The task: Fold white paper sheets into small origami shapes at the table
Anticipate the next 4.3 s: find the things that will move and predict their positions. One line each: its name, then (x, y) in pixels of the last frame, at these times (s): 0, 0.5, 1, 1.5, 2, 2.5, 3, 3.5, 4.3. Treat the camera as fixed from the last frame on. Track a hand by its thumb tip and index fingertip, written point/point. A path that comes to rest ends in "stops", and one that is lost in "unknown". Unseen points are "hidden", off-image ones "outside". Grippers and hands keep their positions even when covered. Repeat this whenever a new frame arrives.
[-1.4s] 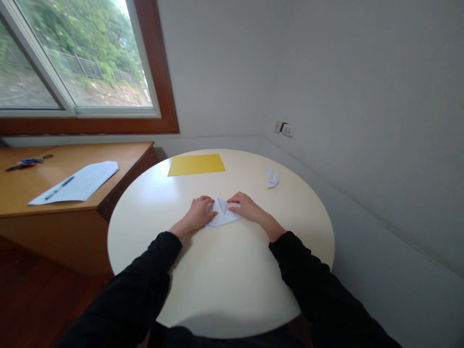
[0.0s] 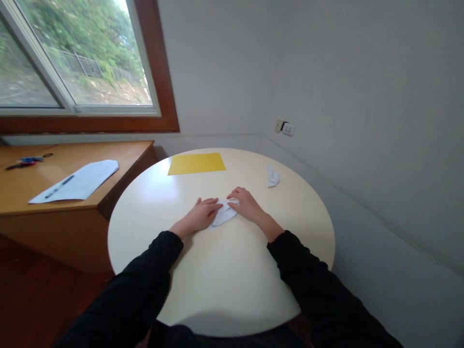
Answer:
left hand: (216, 212)/(224, 207) (212, 208)/(217, 204) (211, 210)/(217, 204) (209, 212)/(216, 204) (209, 221)/(216, 205) (210, 222)/(216, 200) (212, 222)/(216, 202) (218, 229)/(219, 210) (230, 228)/(228, 212)
right hand: (230, 203)/(226, 200) (216, 223)/(215, 218) (216, 218)/(216, 221) (214, 217)/(215, 222) (215, 219)/(217, 223) (218, 218)/(219, 218) (240, 195)/(242, 200) (237, 200)/(237, 201) (233, 202)/(230, 202)

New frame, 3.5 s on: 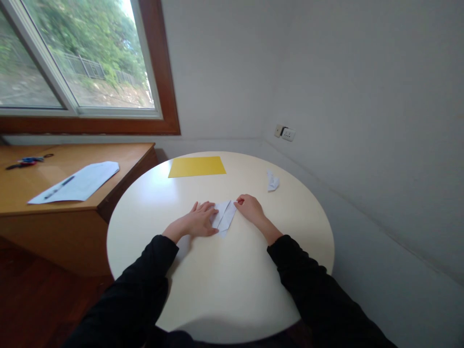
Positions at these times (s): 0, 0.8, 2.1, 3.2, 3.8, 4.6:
white folded paper sheet: (224, 216) (230, 220) (224, 219) (218, 220) (217, 219) (220, 201)
left hand: (217, 232)/(218, 213) (228, 232)/(227, 215) (217, 228)/(226, 212) (209, 226)/(224, 215) (208, 226)/(224, 215) (204, 203)/(203, 193)
right hand: (236, 203)/(236, 204) (232, 205)/(229, 206) (236, 207)/(230, 207) (234, 212)/(230, 210) (233, 211)/(228, 210) (236, 201)/(234, 202)

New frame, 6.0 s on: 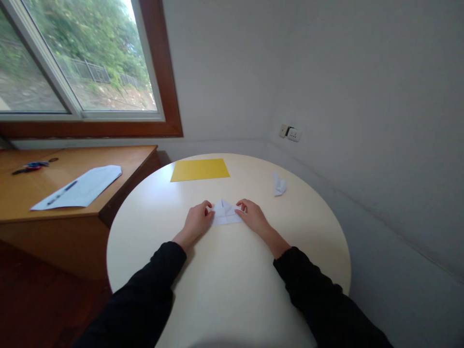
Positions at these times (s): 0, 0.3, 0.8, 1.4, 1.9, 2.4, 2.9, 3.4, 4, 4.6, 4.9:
white folded paper sheet: (225, 213) (226, 213) (227, 211) (228, 210) (228, 213) (211, 207) (220, 212) (228, 221) (224, 213) stops
left hand: (212, 212)/(212, 209) (211, 213)/(217, 210) (218, 215)/(223, 213) (221, 215)/(223, 212) (215, 211)/(221, 208) (218, 209)/(218, 208) (217, 213)/(214, 199) (214, 228)/(221, 219) (221, 227)/(220, 224) (220, 227)/(222, 227) (216, 226)/(222, 224)
right hand: (237, 211)/(236, 207) (237, 211)/(235, 210) (232, 214)/(230, 210) (231, 213)/(230, 208) (237, 200)/(232, 195) (225, 207)/(221, 209) (227, 210)/(230, 216) (231, 218)/(231, 203) (232, 215)/(227, 210) (220, 228)/(221, 230) (222, 225)/(221, 228)

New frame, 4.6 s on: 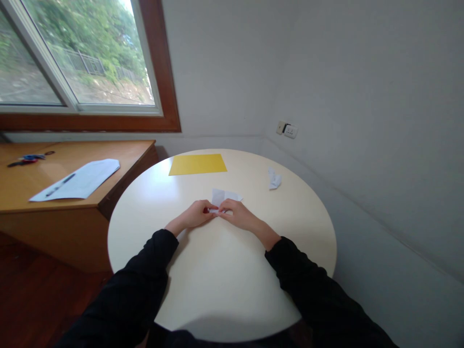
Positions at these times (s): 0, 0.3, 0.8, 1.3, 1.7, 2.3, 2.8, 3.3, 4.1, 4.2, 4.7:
left hand: (217, 214)/(220, 214) (214, 212)/(219, 212) (210, 211)/(218, 206) (202, 200)/(206, 201) (200, 200)/(203, 199) (201, 200)/(204, 199) (205, 201)/(211, 196) (212, 199)/(212, 195) (212, 196)/(211, 195) (214, 202)/(211, 194) (206, 187)/(200, 183)
right hand: (217, 214)/(219, 216) (219, 212)/(219, 215) (224, 206)/(222, 207) (242, 198)/(239, 187) (238, 203)/(233, 196) (237, 202)/(235, 199) (237, 201)/(237, 198) (235, 202)/(235, 200) (234, 203)/(234, 200) (233, 203)/(233, 200) (235, 199)/(236, 196)

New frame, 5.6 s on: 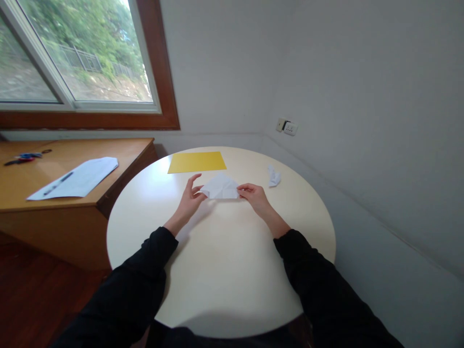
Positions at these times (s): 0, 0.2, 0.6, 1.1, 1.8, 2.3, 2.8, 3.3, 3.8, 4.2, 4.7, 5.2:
left hand: (207, 196)/(202, 176) (205, 195)/(209, 190) (207, 192)/(207, 182) (207, 192)/(212, 190) (206, 192)/(209, 189) (207, 190)/(206, 189) (207, 190)/(207, 191) (206, 188)/(206, 192) (206, 189)/(206, 190) (206, 190)/(205, 187) (207, 191)/(207, 186) (216, 198)/(214, 200)

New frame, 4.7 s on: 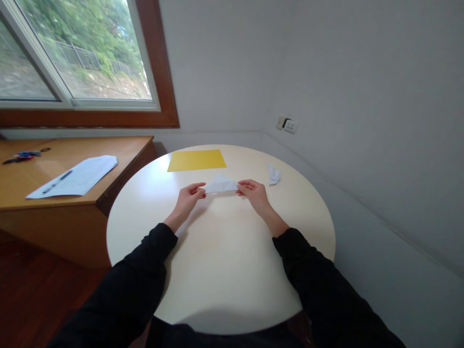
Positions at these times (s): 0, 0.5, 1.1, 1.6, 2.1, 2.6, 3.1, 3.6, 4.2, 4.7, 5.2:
white folded paper sheet: (221, 185) (221, 189) (220, 192) (218, 190) (218, 191) (223, 194) (223, 194) (222, 193) (217, 199) stops
left hand: (207, 189)/(207, 184) (215, 196)/(214, 198) (217, 198)/(218, 198) (215, 193)/(217, 191) (215, 195)/(217, 191) (221, 199)/(223, 195) (226, 208)/(211, 180) (219, 205)/(216, 182) (214, 200)/(216, 186) (217, 201)/(222, 194) (218, 195)/(220, 191)
right hand: (236, 185)/(239, 185) (233, 189)/(234, 182) (228, 193)/(229, 188) (221, 200)/(220, 192) (224, 195)/(221, 196) (222, 198)/(222, 197) (224, 199)/(220, 197) (221, 199)/(220, 203) (220, 195)/(217, 190) (223, 201)/(213, 187) (226, 204)/(213, 187)

